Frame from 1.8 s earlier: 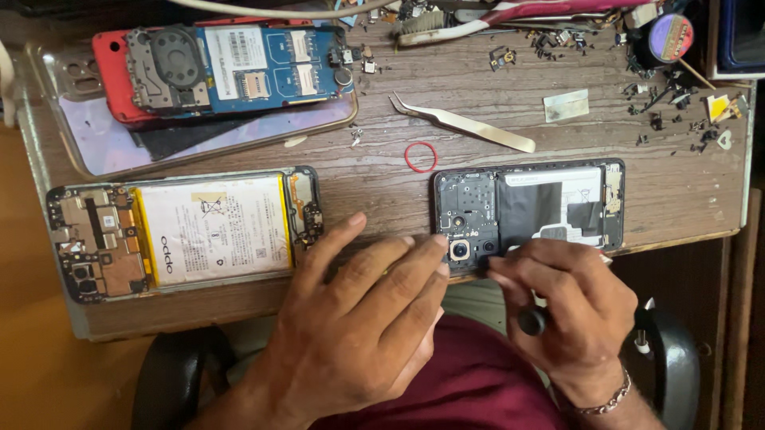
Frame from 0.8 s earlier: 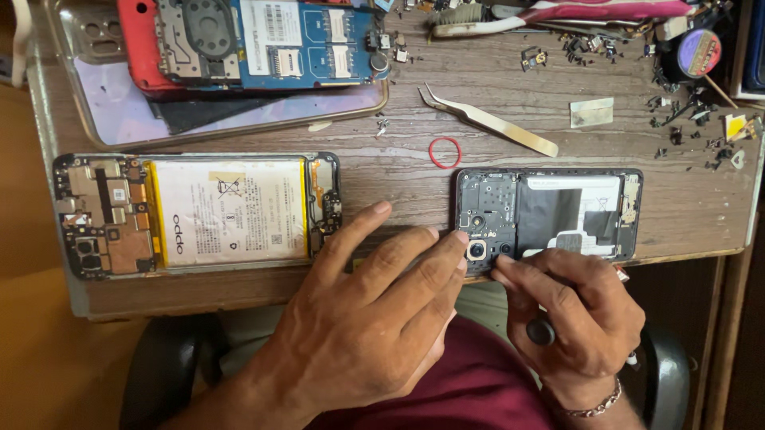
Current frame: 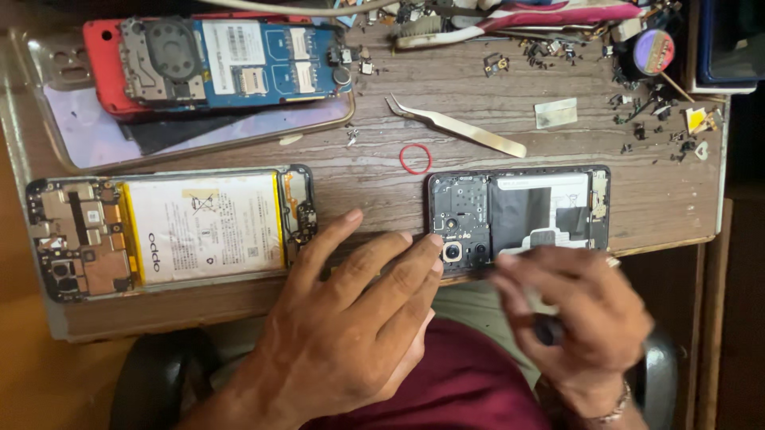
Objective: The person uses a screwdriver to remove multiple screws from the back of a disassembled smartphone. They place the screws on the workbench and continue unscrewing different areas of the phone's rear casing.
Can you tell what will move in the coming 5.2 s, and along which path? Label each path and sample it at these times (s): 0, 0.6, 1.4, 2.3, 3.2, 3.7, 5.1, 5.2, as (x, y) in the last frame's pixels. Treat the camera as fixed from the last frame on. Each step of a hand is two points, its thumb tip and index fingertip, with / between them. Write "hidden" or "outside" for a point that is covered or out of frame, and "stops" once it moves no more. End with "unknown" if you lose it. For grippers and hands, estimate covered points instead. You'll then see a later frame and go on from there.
black precision screwdriver: (546, 326) (754, 193) (697, 161) (507, 319) (539, 317) (687, 279) (580, 253) (580, 253)
left hand: (427, 318)/(432, 270) (422, 316)/(427, 270) (427, 318)/(434, 275) (428, 321)/(434, 271) (426, 328)/(440, 269) (433, 335)/(450, 281) (443, 315)/(451, 281) (444, 314)/(451, 281)
right hand: (503, 265)/(513, 255) (713, 167)/(729, 157) (687, 144)/(702, 145) (479, 270)/(500, 265) (492, 278)/(514, 257) (674, 292)/(660, 262) (621, 248)/(710, 188) (622, 249)/(708, 188)

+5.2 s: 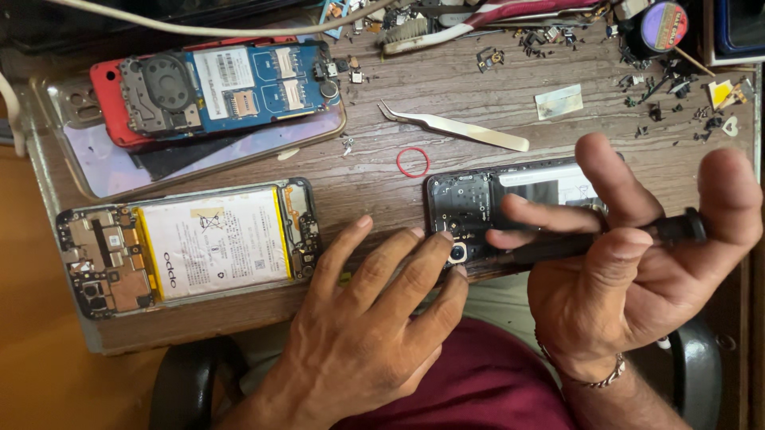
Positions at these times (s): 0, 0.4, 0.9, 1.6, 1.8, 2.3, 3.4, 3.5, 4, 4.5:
black precision screwdriver: (586, 244) (586, 244) (590, 270) (563, 311) (554, 307) (520, 303) (507, 295) (506, 294) (533, 303) (573, 288)
left hand: (450, 313)/(454, 280) (450, 315)/(456, 279) (446, 319)/(453, 280) (438, 332)/(450, 283) (438, 339)/(452, 283) (432, 347)/(454, 285) (428, 344)/(455, 285) (430, 346)/(455, 285) stops
right hand: (628, 238)/(723, 167) (623, 238)/(718, 166) (624, 272)/(720, 217) (563, 309)/(588, 265) (530, 320)/(588, 248) (490, 312)/(550, 253) (512, 318)/(521, 273) (497, 319)/(518, 261) (501, 305)/(540, 254) (551, 306)/(630, 259)

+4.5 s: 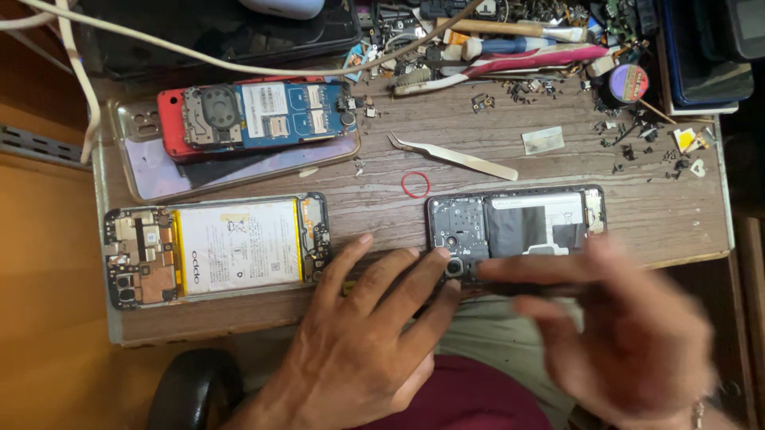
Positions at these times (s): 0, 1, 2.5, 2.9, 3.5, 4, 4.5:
black precision screwdriver: (552, 289) (571, 276) hidden hidden (752, 178) (700, 174) (740, 159)
left hand: (430, 354)/(449, 288) (433, 344)/(449, 290) (424, 341)/(448, 288) (425, 335)/(445, 290) (426, 329)/(441, 290) stops
right hand: (536, 311)/(596, 256) (562, 278)/(646, 217) (509, 329)/(529, 282) (518, 323)/(520, 295) (720, 169)/(733, 165) (671, 160)/(699, 178) (707, 152)/(729, 154)

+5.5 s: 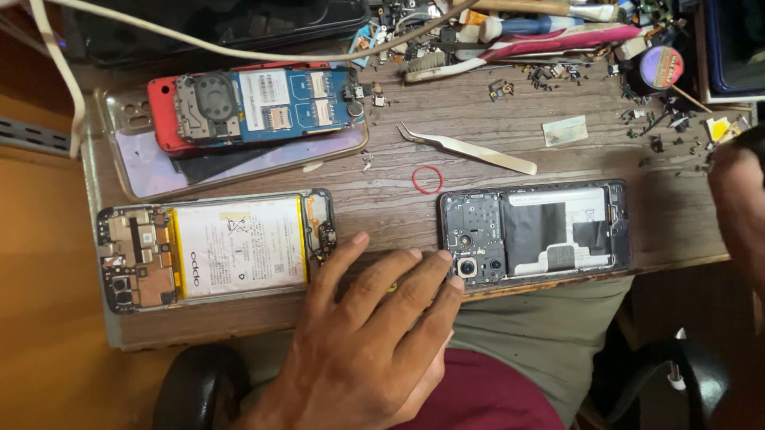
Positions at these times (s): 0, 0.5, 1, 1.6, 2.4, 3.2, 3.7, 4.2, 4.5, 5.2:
black precision screwdriver: (753, 141) (504, 196) (509, 186) (630, 138) (588, 173) (550, 161) (563, 182) (565, 222) (552, 212) outside
left hand: (440, 339)/(451, 286) (437, 341)/(450, 277) (438, 336)/(446, 273) (438, 341)/(448, 275) (438, 339)/(450, 279) (437, 341)/(449, 276) (438, 344)/(452, 281) (425, 368)/(444, 301) (425, 347)/(440, 288) (421, 336)/(431, 285)
right hand: (684, 170)/(704, 162) (506, 206)/(492, 189) (510, 200)/(489, 182) (560, 194)/(589, 140) (562, 200)/(655, 150) (501, 179)/(602, 71) (502, 159)/(570, 79) (508, 213)/(576, 126) (503, 215)/(548, 139) outside

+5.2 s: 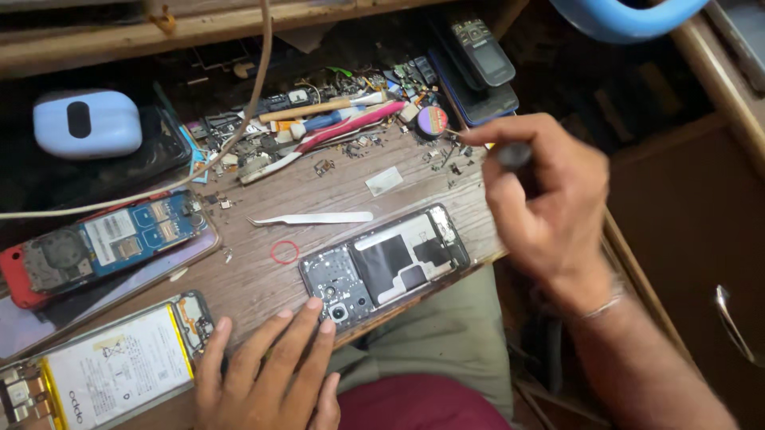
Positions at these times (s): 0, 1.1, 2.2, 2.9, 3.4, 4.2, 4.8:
black precision screwdriver: (516, 160) (524, 156) (509, 152) (508, 161) (517, 149) (487, 218) (360, 265)
left hand: (331, 375)/(325, 327) (313, 362)/(301, 304) (311, 361)/(300, 307) (310, 354)/(300, 307) (310, 356)/(300, 302) (309, 354)/(299, 301) (311, 361)/(296, 305)
right hand: (488, 165)/(482, 137) (501, 166)/(512, 166) (490, 160)/(504, 166) (481, 164)/(489, 152) (493, 156)/(500, 158) (479, 235)/(487, 234) (357, 286)/(350, 262)

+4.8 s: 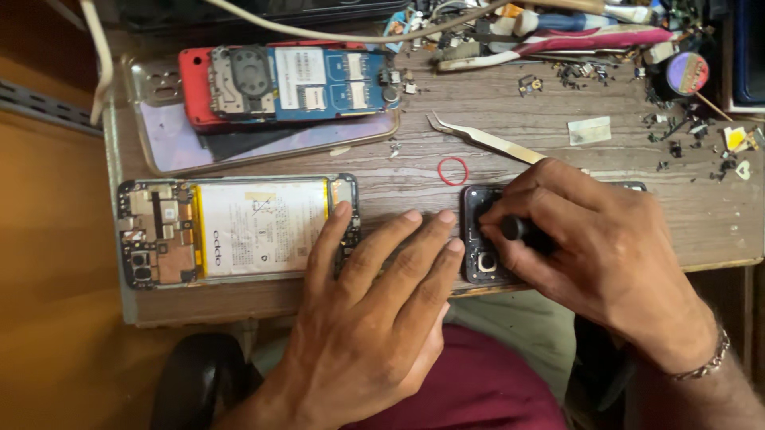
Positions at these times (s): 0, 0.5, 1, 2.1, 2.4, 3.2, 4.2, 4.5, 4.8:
black precision screwdriver: (521, 229) (519, 243) (646, 203) (569, 235) (568, 231) (560, 216) outside (742, 170) (721, 214)
left hand: (439, 312)/(451, 249) (441, 315)/(451, 244) (452, 311)/(465, 235) (443, 311)/(459, 242) (442, 317)/(460, 243) (440, 310)/(457, 245) (448, 308)/(440, 245) (498, 308)/(491, 228) (509, 293)/(509, 203)
right hand: (505, 251)/(510, 221) (525, 251)/(502, 220) (616, 205)/(698, 174) (537, 242)/(615, 184) (532, 228)/(596, 157) (524, 223)/(601, 167) (736, 164)/(756, 150) (712, 172)/(735, 155) (684, 215)/(712, 198)

